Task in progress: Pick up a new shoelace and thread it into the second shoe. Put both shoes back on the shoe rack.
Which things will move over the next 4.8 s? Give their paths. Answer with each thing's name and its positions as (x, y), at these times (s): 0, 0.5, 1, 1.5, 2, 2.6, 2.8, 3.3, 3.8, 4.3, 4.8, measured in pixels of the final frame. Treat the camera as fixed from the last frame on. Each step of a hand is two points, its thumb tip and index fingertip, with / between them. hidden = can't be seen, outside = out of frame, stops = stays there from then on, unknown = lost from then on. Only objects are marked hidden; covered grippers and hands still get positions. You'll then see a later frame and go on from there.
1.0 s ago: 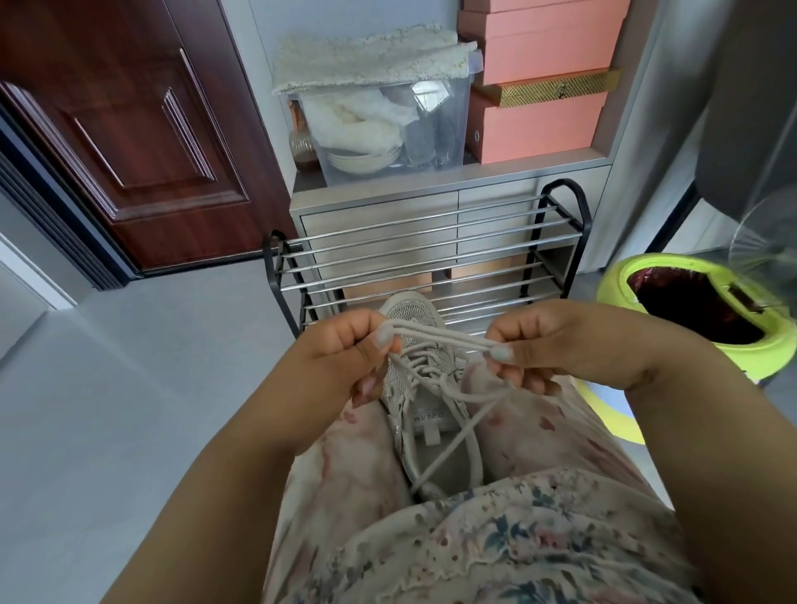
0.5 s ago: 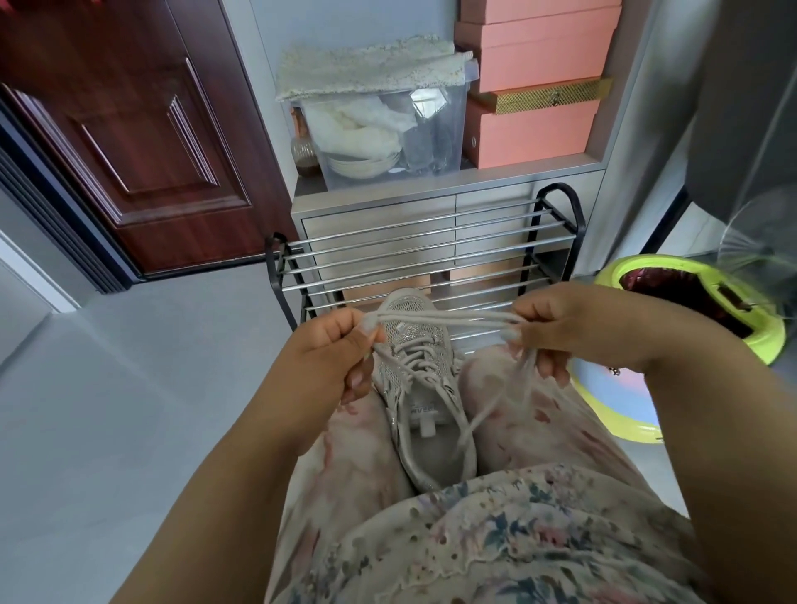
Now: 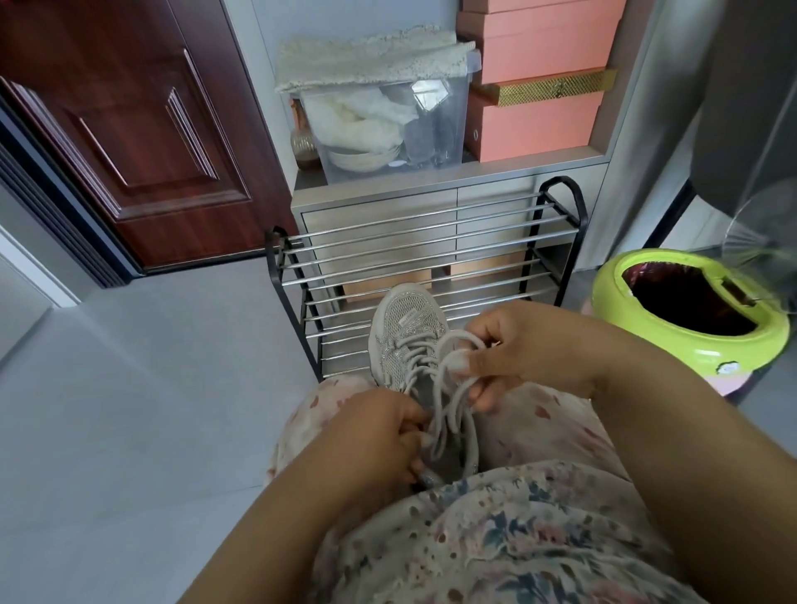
light grey sneaker: hidden hidden hidden hidden hidden hidden (470, 403) (470, 403) (470, 403) (470, 403) (462, 386)
off-white shoelace: (448, 386) (431, 407) (436, 388) (436, 413) (432, 413) (431, 398) (430, 383) (414, 363) (419, 376) (423, 391) (424, 392)
left hand: (423, 431)/(439, 441) (427, 395)/(438, 383) (435, 421)/(410, 436) (434, 402)/(411, 387) (425, 377)/(401, 372) (407, 365)/(394, 368) (404, 345)/(392, 350) (393, 325)/(379, 332) (404, 351)/(395, 356) (410, 370)/(400, 375) (411, 378)/(406, 384)
right hand: (445, 366)/(448, 377) (429, 409)/(430, 398) (480, 414)/(469, 382) (447, 421)/(438, 425) (422, 389)/(432, 356) (442, 356)/(431, 338) (444, 340)/(430, 321) (431, 325)/(418, 308) (441, 347)/(442, 347) (465, 365)/(463, 367) (467, 363)/(469, 367)

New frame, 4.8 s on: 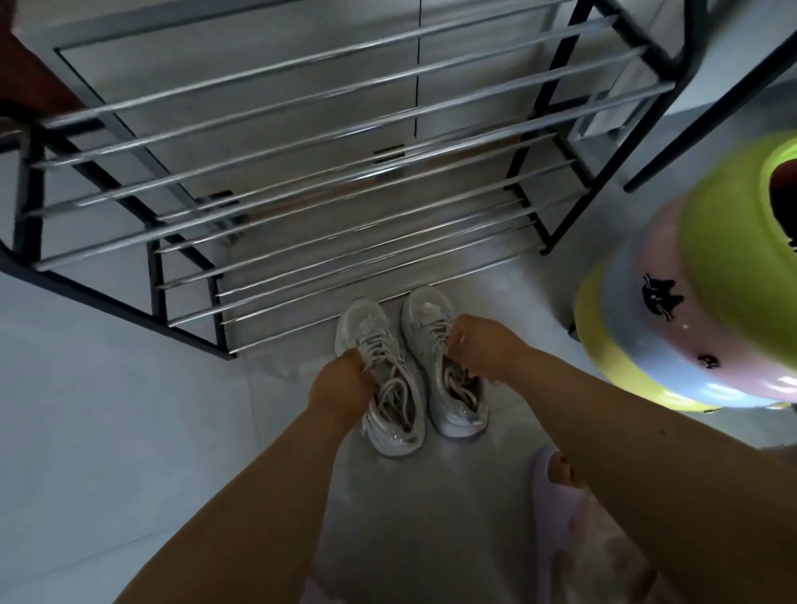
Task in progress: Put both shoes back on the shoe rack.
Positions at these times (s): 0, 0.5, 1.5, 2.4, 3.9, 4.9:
light grey sneaker: (384, 379) (384, 378) (388, 383) (392, 378) (379, 410) (274, 60)
light grey sneaker: (443, 364) (443, 363) (443, 361) (443, 360) (588, 427) (403, 23)
off-white shoelace: (387, 380) (387, 383) (388, 385) (397, 380) (390, 392) outside
left hand: (366, 364)/(358, 371) (360, 368)/(360, 378) (353, 352)/(352, 369) (384, 344)/(397, 375) (430, 433)/(377, 337) outside/(264, 43)
right hand: (454, 342)/(454, 340) (452, 341)/(455, 343) (453, 316)/(465, 319) (447, 320)/(447, 357) (528, 439)/(524, 305) outside/(397, 40)

